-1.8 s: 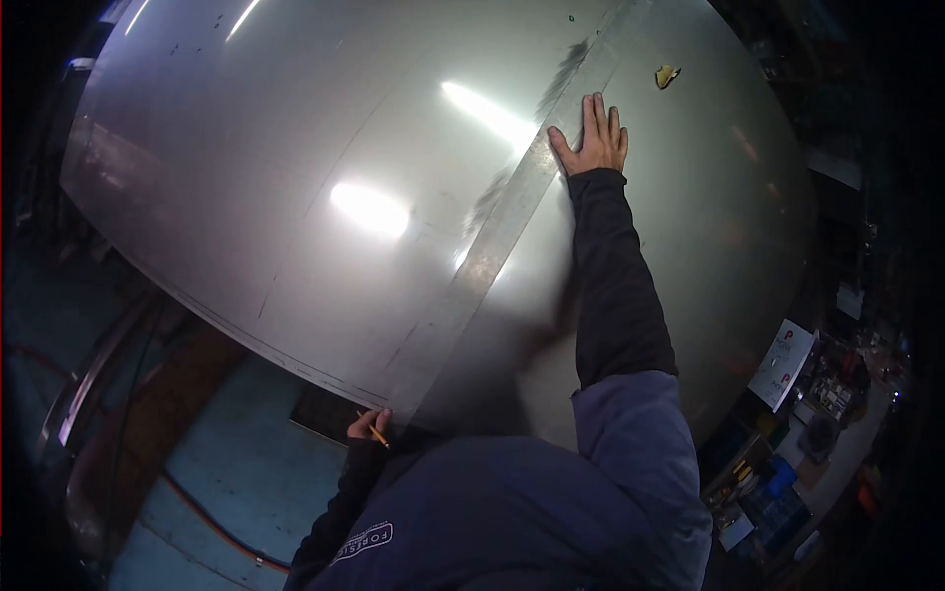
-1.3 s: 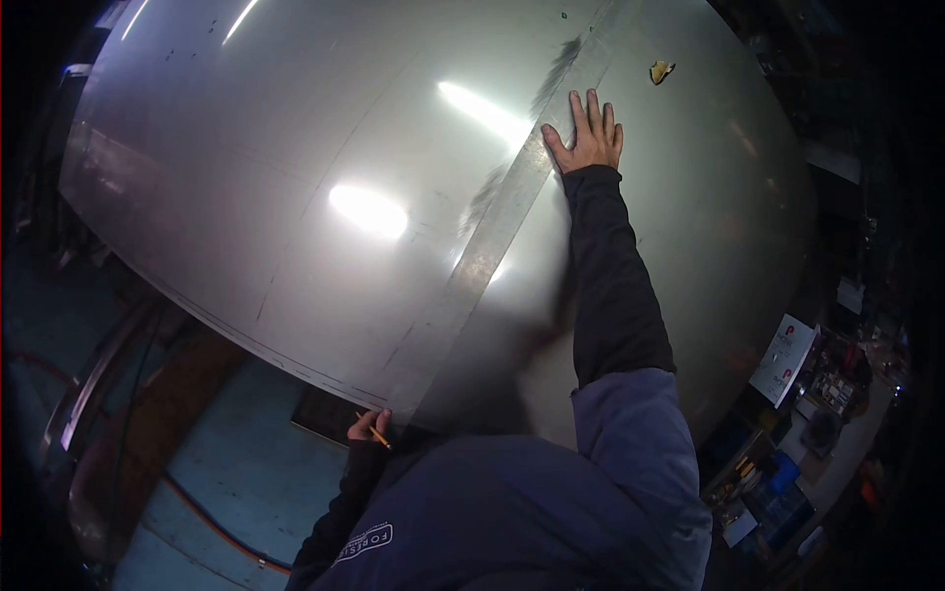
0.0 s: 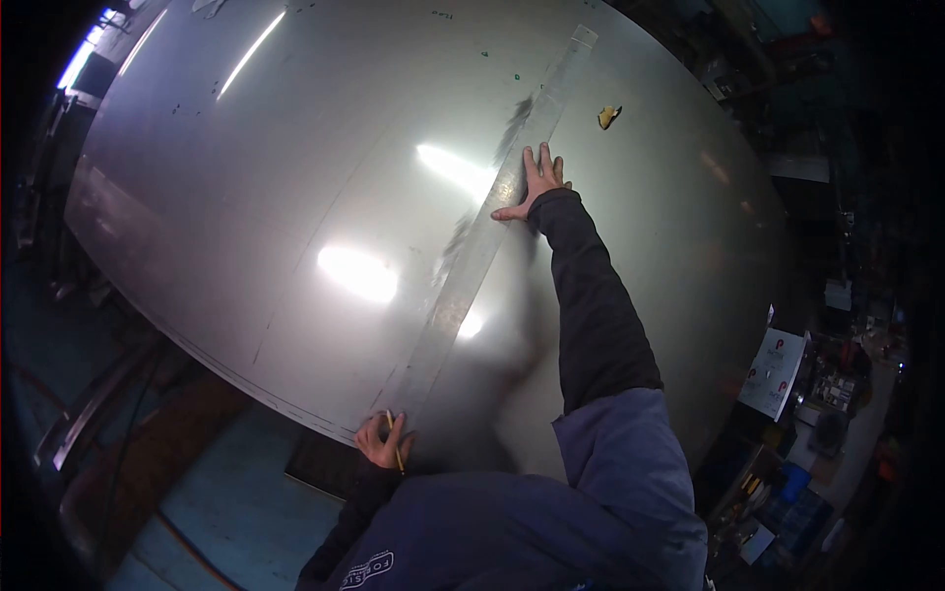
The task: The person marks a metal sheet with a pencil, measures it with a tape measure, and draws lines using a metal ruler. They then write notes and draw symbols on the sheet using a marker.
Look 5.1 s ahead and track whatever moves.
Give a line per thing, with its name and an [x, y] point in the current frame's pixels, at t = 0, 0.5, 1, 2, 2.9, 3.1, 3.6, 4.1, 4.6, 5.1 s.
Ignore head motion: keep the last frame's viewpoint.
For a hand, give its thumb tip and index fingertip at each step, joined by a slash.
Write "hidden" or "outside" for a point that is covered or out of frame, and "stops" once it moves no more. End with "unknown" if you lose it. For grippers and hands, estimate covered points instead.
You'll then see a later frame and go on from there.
long metal ruler: [478, 248] [481, 246] [472, 264] [468, 268] [487, 236] [492, 228] [495, 221] [476, 254] [485, 240] [491, 231]
yellow pencil: [394, 440] [390, 441] [391, 441] [410, 322] [471, 198] [487, 149] [458, 222] [428, 307] [496, 127] [355, 307]
left hand: [409, 435]/[401, 416] [406, 435]/[397, 417] [406, 435]/[398, 416] [426, 309]/[418, 310] [480, 204]/[460, 209] [506, 148]/[493, 150] [546, 87]/[537, 83] [439, 298]/[441, 286] [509, 126]/[506, 121] [530, 120]/[524, 117]

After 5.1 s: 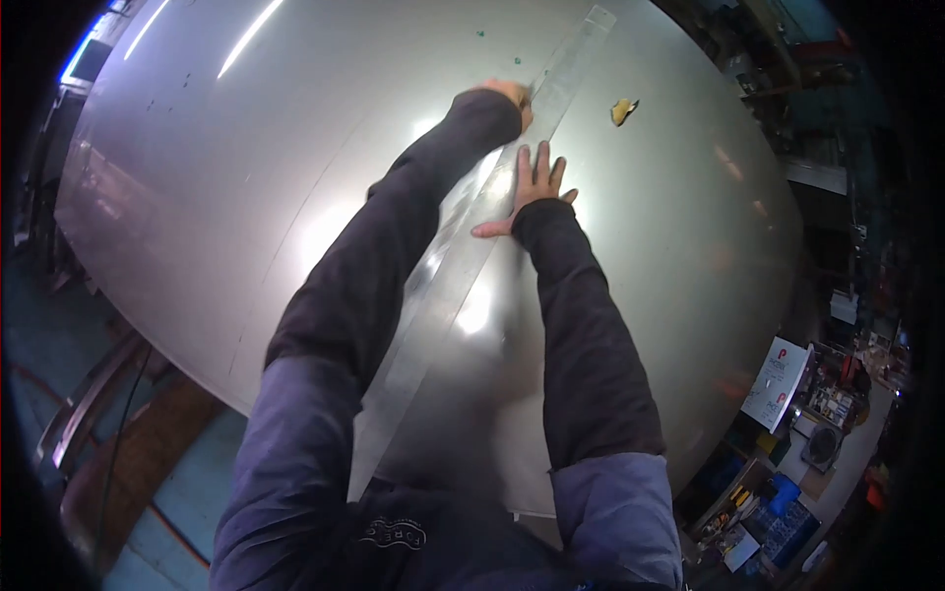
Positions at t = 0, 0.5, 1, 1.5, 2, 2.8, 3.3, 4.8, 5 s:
long metal ruler: [475, 241] [452, 288] [437, 295] [451, 273] [460, 262] [465, 242] stops
yellow pencil: [320, 331] [252, 461] [335, 478] [331, 475] [331, 475] [332, 477] [330, 477] [421, 132] [506, 78]
left hand: [526, 113]/[519, 108] [267, 449]/[267, 444] [350, 468]/[346, 465] [347, 464]/[346, 467] [346, 465]/[347, 471] [347, 467]/[348, 471] [346, 466]/[348, 471] [436, 132]/[435, 128] [520, 74]/[513, 74]
right hand: [477, 239]/[528, 147] [482, 227]/[526, 142] [476, 206]/[515, 149] [475, 206]/[513, 150] unknown

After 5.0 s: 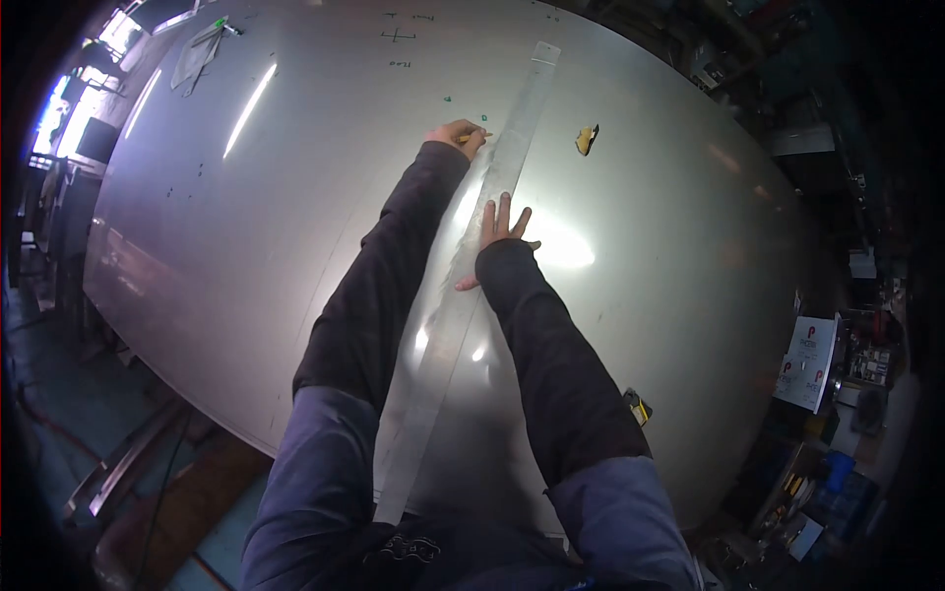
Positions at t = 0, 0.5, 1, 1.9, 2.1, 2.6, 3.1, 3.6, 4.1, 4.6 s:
long metal ruler: [461, 290] [462, 283] [464, 277] [459, 323] [463, 320] [471, 321] [499, 383] [601, 314] [665, 283] [665, 283]
yellow pencil: [472, 137] hidden hidden [420, 348] [413, 365] [298, 499] [361, 550] [432, 492] [371, 482] [304, 372]
left hand: [483, 132]/[478, 132] [502, 127]/[494, 126] [505, 123]/[500, 119] [429, 342]/[424, 336] [422, 362]/[421, 351] [307, 493]/[305, 483] [374, 544]/[369, 547] [433, 499]/[432, 489] [373, 519]/[369, 501] [209, 435]/[207, 424]

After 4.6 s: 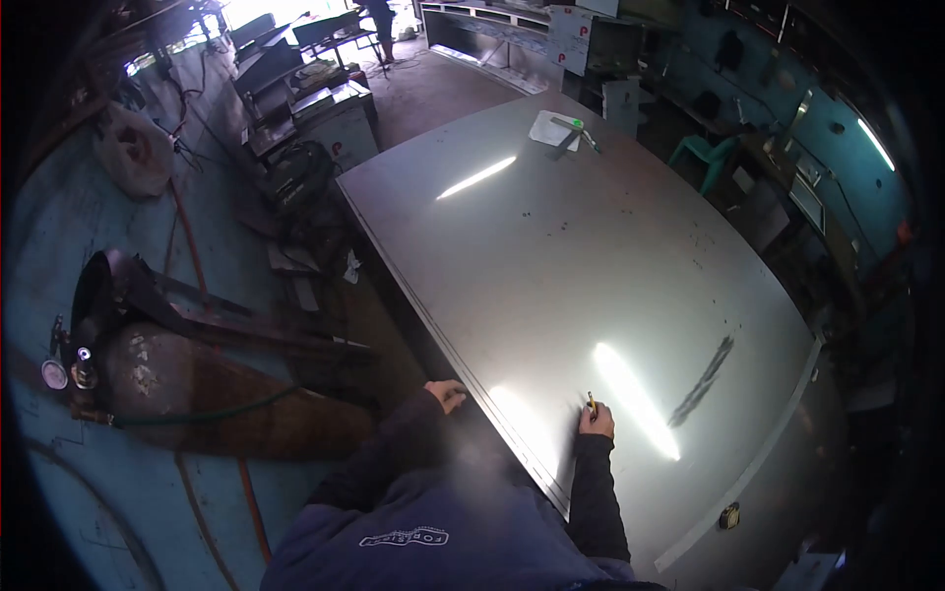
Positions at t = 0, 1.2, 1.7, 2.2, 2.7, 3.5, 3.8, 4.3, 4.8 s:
yellow pencil: [592, 405] [586, 271] [585, 270] [568, 270] [519, 306] [478, 258] [554, 310] [552, 318] [551, 319]
green and white marker: [589, 140] [589, 140] [591, 164] [500, 257] [486, 265] [488, 192] [545, 176] [599, 191] [601, 194]
green marker cap: hidden [597, 149] [568, 190] [511, 265] [501, 286] [476, 250] [553, 303] stops
left hand: [463, 397]/[463, 388] [588, 156]/[600, 154] [598, 185]/[603, 181] [506, 275]/[504, 258] [479, 252]/[492, 267] [495, 188]/[492, 197] [553, 183]/[553, 184] [609, 206]/[605, 202] [609, 207]/[605, 203]
right hand: [586, 405]/[591, 403] [583, 273]/[594, 264] [584, 272]/[596, 264] [563, 265]/[568, 265] [498, 292]/[497, 297] [475, 255]/[479, 263] [550, 306]/[548, 316] [552, 314]/[554, 322] [552, 315]/[555, 322]

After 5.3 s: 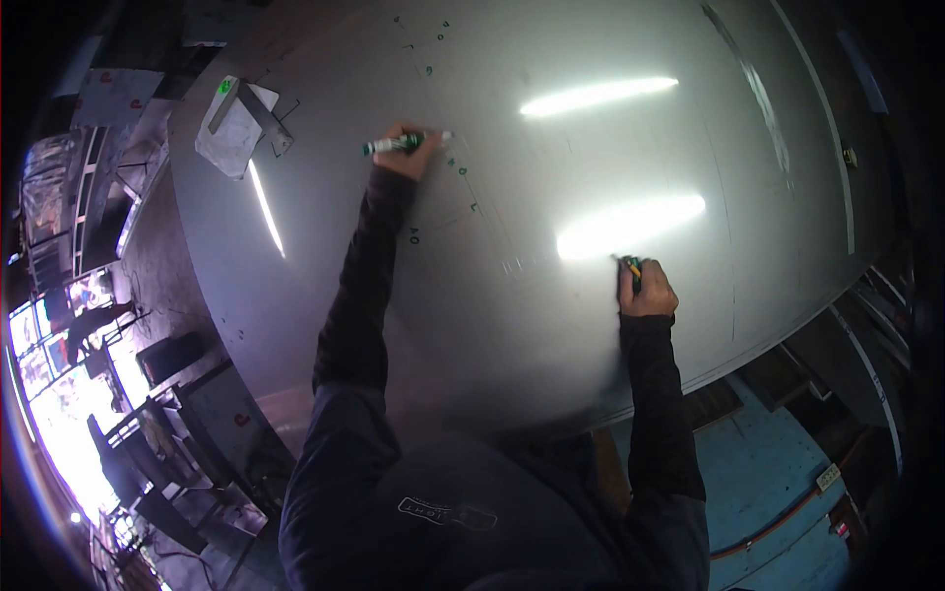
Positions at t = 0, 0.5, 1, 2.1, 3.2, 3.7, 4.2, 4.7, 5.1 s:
yellow pencil: [633, 270] [634, 267] [633, 267] [634, 267] [637, 275] [638, 275] [636, 272] [659, 261] [790, 210]
green and white marker: [405, 142] [467, 253] [475, 261] [463, 266] [378, 83] [384, 84] [371, 165] [500, 334] [602, 328]
left hand: [436, 135]/[422, 136] [501, 244]/[487, 242] [507, 252]/[494, 251] [495, 254]/[482, 253] [407, 73]/[394, 76] [412, 73]/[398, 77] [394, 142]/[388, 146] [528, 315]/[517, 314] [621, 299]/[612, 305]
right hand: [627, 266]/[639, 270] [627, 264]/[640, 271] [628, 262]/[640, 270] [628, 263]/[641, 267] [627, 267]/[641, 268] [629, 266]/[641, 269] [629, 264]/[639, 270] [657, 263]/[663, 248] [787, 210]/[789, 203]

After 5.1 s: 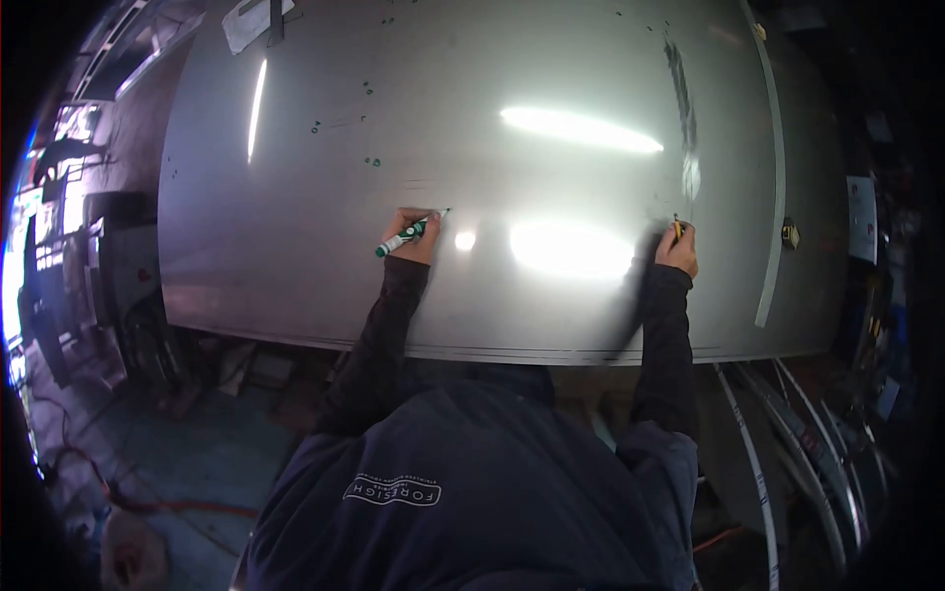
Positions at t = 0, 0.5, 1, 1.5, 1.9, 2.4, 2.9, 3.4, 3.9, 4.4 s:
green and white marker: [409, 233] [399, 208] [401, 206] [591, 201] [619, 207] [614, 207] [606, 216] [486, 226] [396, 224] [389, 220]
left hand: [436, 215]/[426, 218] [416, 184]/[407, 192] [416, 183]/[407, 190] [611, 194]/[600, 190] [637, 200]/[628, 197] [632, 200]/[624, 197] [622, 208]/[617, 204] [506, 204]/[497, 206] [410, 199]/[403, 208] [400, 197]/[397, 205]

